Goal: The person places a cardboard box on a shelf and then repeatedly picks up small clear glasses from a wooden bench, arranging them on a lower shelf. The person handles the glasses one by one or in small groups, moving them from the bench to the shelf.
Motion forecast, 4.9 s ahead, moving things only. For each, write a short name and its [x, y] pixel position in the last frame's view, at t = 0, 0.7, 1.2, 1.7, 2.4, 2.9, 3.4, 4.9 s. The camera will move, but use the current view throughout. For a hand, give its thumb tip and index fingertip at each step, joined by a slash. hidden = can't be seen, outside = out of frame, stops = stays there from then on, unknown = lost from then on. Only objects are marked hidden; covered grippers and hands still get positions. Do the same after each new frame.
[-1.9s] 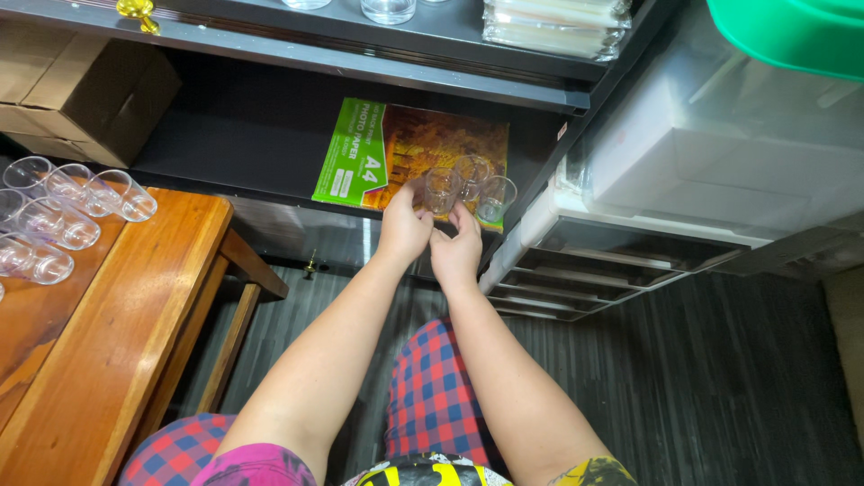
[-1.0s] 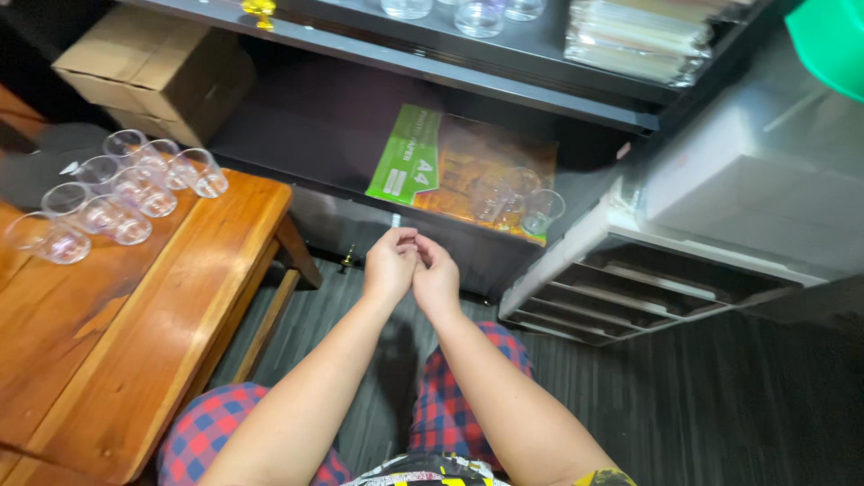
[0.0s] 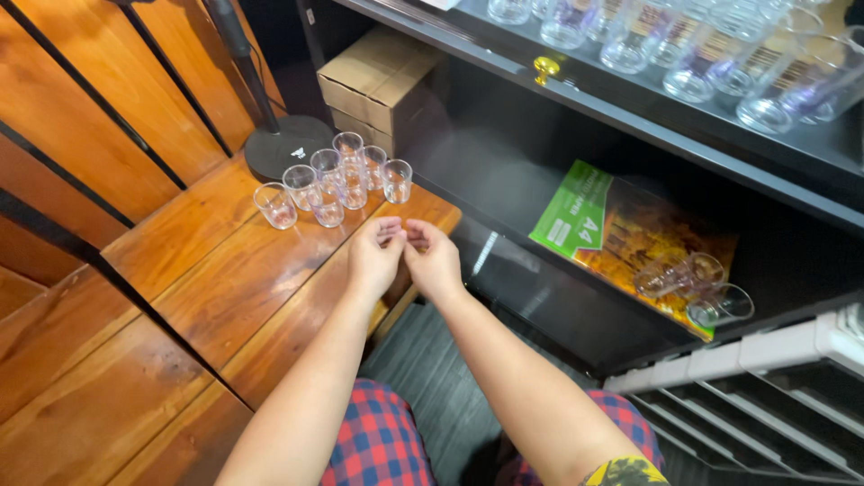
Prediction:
small clear glass: [396, 181] [391, 180] [393, 189] [421, 216] [558, 253] [612, 256] [621, 250] [637, 252]
left hand: [403, 232]/[399, 219] [395, 206]/[376, 185] [395, 210]/[380, 191] [425, 232]/[406, 218] [561, 266]/[542, 245] [606, 270]/[591, 247] [613, 267]/[598, 248] [617, 267]/[610, 254]
right hand: [403, 240]/[409, 222] [396, 206]/[415, 176] [398, 209]/[408, 184] [426, 233]/[438, 213] [550, 271]/[577, 251] [591, 268]/[621, 257] [595, 283]/[624, 266] [606, 294]/[630, 267]

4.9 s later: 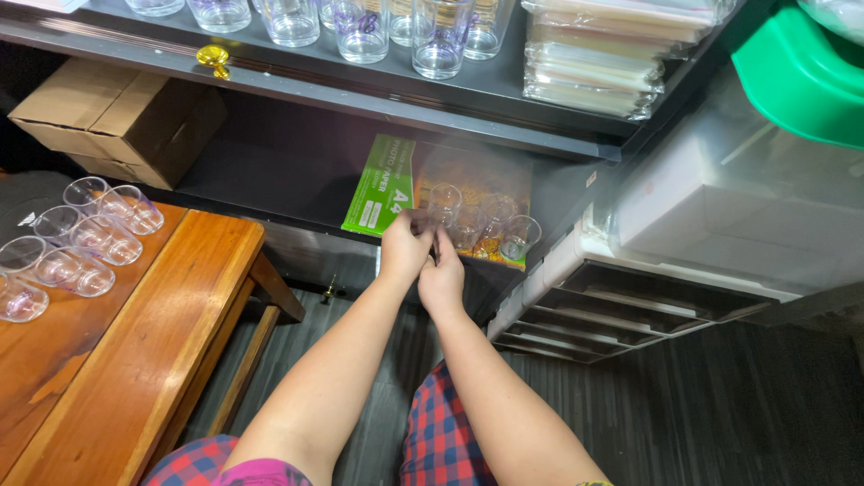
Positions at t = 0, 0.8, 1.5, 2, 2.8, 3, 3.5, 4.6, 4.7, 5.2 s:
small clear glass: [76, 271] [76, 271] [76, 271] [76, 271] [78, 276] [81, 281] [146, 273] [397, 222] [400, 216] [415, 224]
left hand: [432, 226]/[425, 216] [317, 298]/[306, 283] [174, 322]/[162, 306] [109, 286]/[82, 276] [119, 289]/[86, 279] [123, 292]/[88, 279] [181, 285]/[148, 267] [401, 238]/[386, 215] [406, 234]/[389, 212] [419, 227]/[403, 207]
right hand: [427, 256]/[443, 223] [309, 305]/[305, 281] [167, 332]/[152, 313] [119, 296]/[122, 259] [104, 297]/[107, 262] [108, 298]/[108, 262] [172, 288]/[179, 253] [400, 249]/[419, 216] [401, 247]/[423, 214] [410, 241]/[432, 212]

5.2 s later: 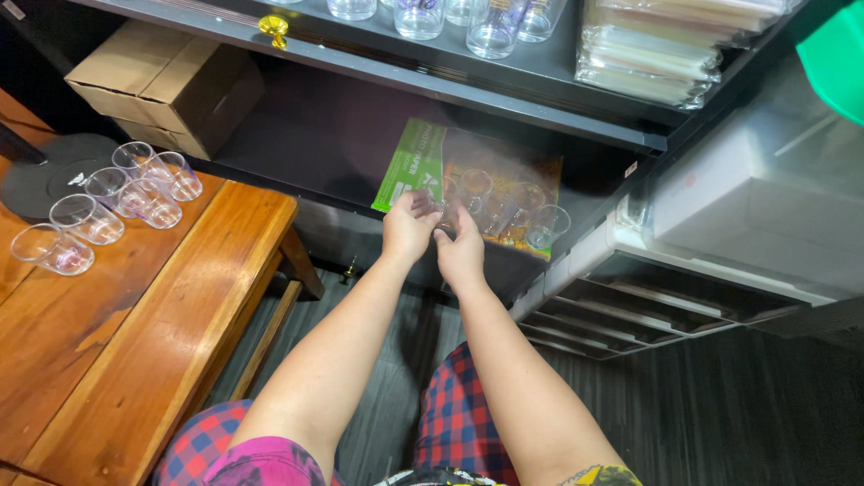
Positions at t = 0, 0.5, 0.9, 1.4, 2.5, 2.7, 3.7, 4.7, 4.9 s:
left hand: [443, 214]/[427, 194] [446, 214]/[431, 193] [438, 221]/[423, 199] [404, 254]/[396, 237] [341, 311]/[331, 288] [339, 310]/[331, 288] [247, 254]/[240, 237] [176, 230]/[146, 210] [181, 225]/[154, 215]
right hand: [434, 228]/[457, 200] [437, 230]/[461, 199] [436, 239]/[459, 214] [396, 260]/[399, 240] [341, 311]/[327, 294] [346, 311]/[327, 294] [256, 261]/[241, 238] [172, 230]/[178, 195] [183, 235]/[183, 199]

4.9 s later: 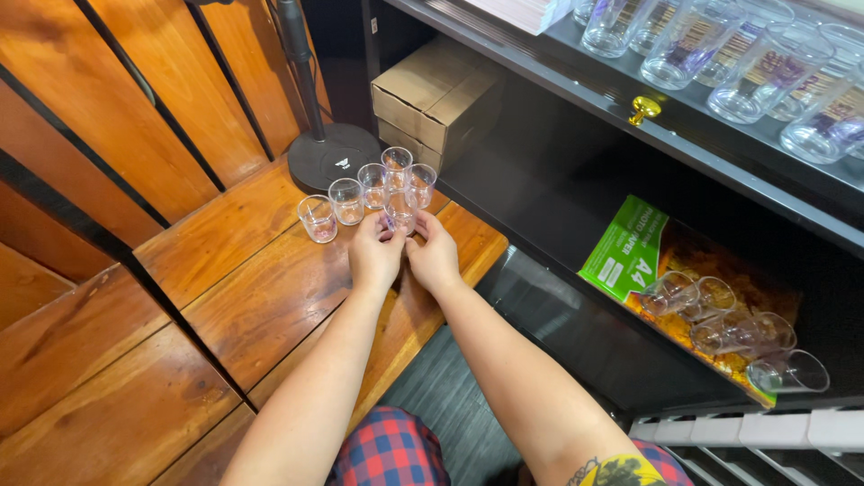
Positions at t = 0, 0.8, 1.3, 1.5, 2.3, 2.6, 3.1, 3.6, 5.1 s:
small clear glass: [398, 213] [535, 252] [613, 266] [623, 266] [642, 261] stops
left hand: [404, 229]/[384, 212] [537, 272]/[516, 246] [607, 288]/[590, 260] [612, 286]/[595, 260] [614, 277]/[607, 256] [615, 274]/[616, 257] [612, 276]/[612, 260] [564, 294]/[558, 282] [311, 232]/[291, 213]
right hand: [407, 240]/[417, 208] [521, 284]/[546, 255] [591, 297]/[620, 273] [600, 298]/[629, 272] [610, 307]/[627, 278] [614, 308]/[631, 278] [611, 308]/[628, 278] [562, 306]/[564, 286] [335, 248]/[345, 222]

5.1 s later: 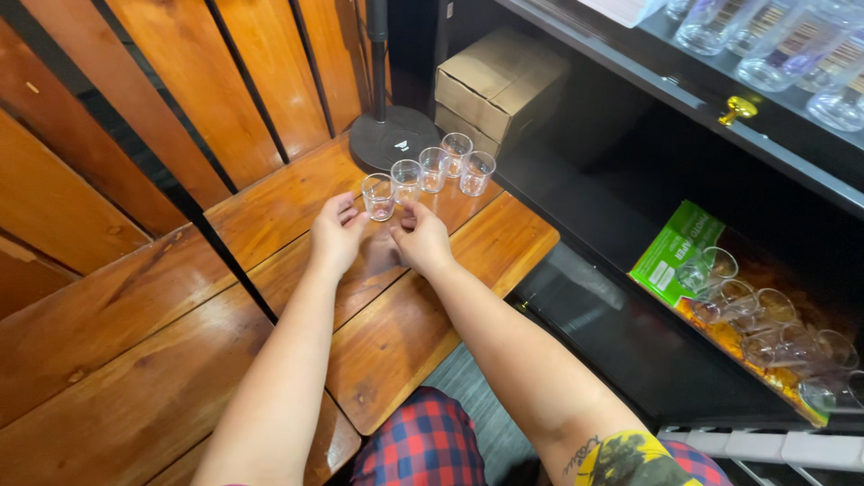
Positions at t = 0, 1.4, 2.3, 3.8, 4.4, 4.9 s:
small clear glass: [378, 197] [579, 265] [673, 264] stops
left hand: [369, 213]/[351, 193] [582, 285]/[563, 248] [675, 284]/[660, 251] [564, 361]/[563, 346] [548, 365]/[542, 355] [552, 368]/[548, 355]
right hand: [392, 231]/[402, 206] [568, 297]/[593, 269] [651, 296]/[685, 271] [744, 415]/[696, 416] unknown

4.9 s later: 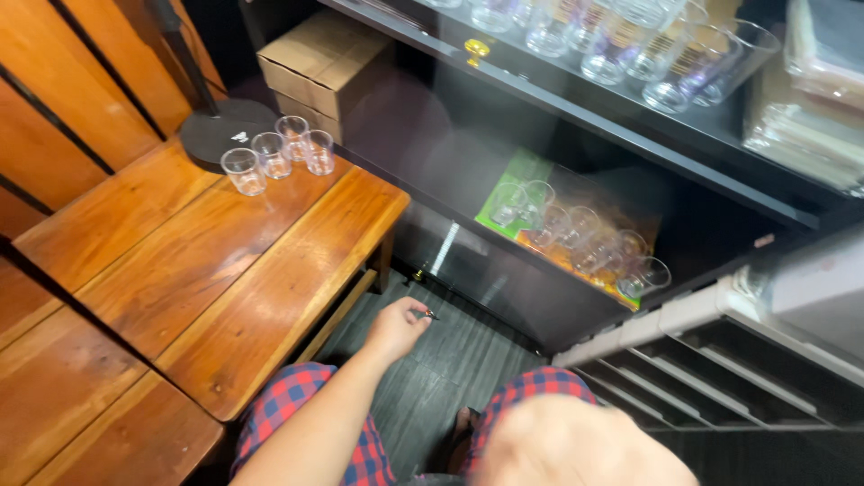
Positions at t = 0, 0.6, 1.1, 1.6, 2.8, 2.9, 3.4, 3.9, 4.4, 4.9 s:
small clear glass: [317, 151] [317, 151] [317, 151] [315, 152] [453, 186] [455, 186] [469, 187] stops
left hand: [429, 321]/[426, 312] [322, 215]/[322, 214] [323, 183]/[303, 164] [322, 175]/[301, 153] [452, 202]/[443, 182] [454, 202]/[445, 182] [465, 204]/[455, 183] [474, 209]/[468, 188] [423, 204]/[422, 192] [300, 211]/[299, 197]
right hand: [528, 458]/[470, 457] [349, 240]/[336, 236] [334, 187]/[348, 159] [325, 181]/[334, 147] [435, 203]/[466, 184] [438, 204]/[470, 187] [448, 211]/[477, 196] [450, 217]/[470, 199] [404, 228]/[426, 198] [295, 237]/[302, 195]

